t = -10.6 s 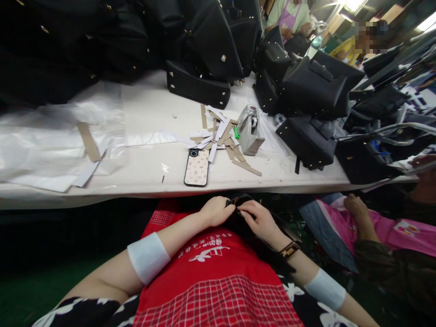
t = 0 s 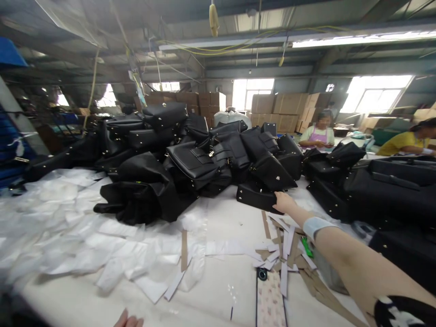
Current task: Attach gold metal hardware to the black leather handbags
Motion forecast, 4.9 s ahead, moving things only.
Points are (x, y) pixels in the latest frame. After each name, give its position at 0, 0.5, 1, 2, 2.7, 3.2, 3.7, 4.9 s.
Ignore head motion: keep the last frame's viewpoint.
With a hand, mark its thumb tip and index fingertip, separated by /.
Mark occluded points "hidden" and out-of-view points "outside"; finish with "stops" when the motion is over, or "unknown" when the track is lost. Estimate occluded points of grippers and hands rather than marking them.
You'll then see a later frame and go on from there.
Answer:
black leather handbag with gold studs: (260, 197) (257, 189) (329, 161) hidden hidden hidden hidden hidden
right hand: (275, 205)/(275, 195) (267, 189)/(269, 189) (368, 168)/(367, 172) unknown

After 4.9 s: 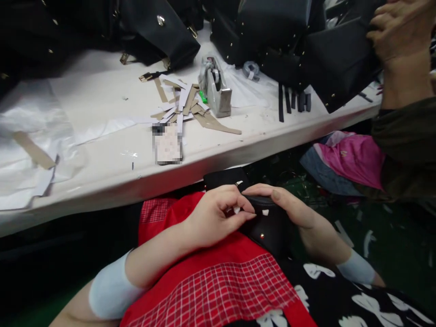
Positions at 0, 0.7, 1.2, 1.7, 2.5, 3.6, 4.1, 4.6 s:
black leather handbag with gold studs: (262, 223) (259, 219) (252, 208) (250, 207) (247, 214) (254, 206) (241, 183) (253, 180)
left hand: (251, 212)/(249, 213) (242, 213)/(236, 216) (206, 206)/(204, 203) (207, 204)/(203, 202) (208, 195)/(201, 194) (227, 166)/(223, 174) (239, 182)/(239, 184) (241, 165)/(239, 170)
right hand: (273, 193)/(247, 196) (268, 220)/(247, 197) (278, 208)/(259, 198) (276, 204)/(257, 194) (260, 231)/(237, 211) (257, 192)/(247, 197) (249, 183)/(244, 177) (266, 179)/(258, 174)

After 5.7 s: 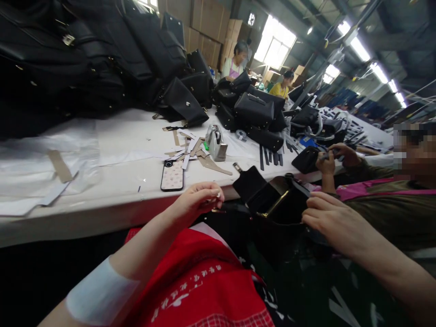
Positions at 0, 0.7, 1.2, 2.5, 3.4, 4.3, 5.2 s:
black leather handbag with gold studs: (272, 213) (242, 207) (261, 208) (208, 218) (225, 223) (230, 218) (214, 198)
left hand: (220, 191)/(221, 200) (232, 198)/(212, 200) (235, 190)/(228, 188) (209, 198)/(202, 211) (208, 195)/(197, 208) (204, 193)/(202, 208) (215, 198)/(211, 207)
right hand: (310, 217)/(308, 227) (276, 198)/(270, 204) (270, 168)/(267, 173) (210, 215)/(206, 214) (211, 209)/(215, 212) (211, 206)/(212, 201) unknown

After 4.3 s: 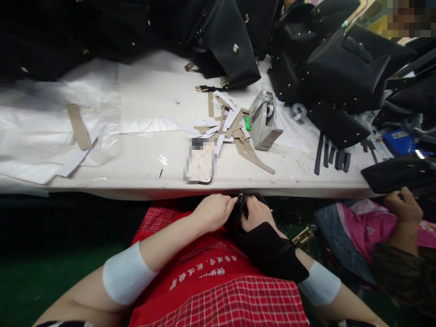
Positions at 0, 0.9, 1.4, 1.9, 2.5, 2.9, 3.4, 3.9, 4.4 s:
black leather handbag with gold studs: (264, 241) (247, 205) (242, 210) (237, 215) (280, 264) (292, 285) (286, 274) (281, 262) (287, 275)
left hand: (238, 198)/(230, 214) (250, 207)/(241, 213) unknown

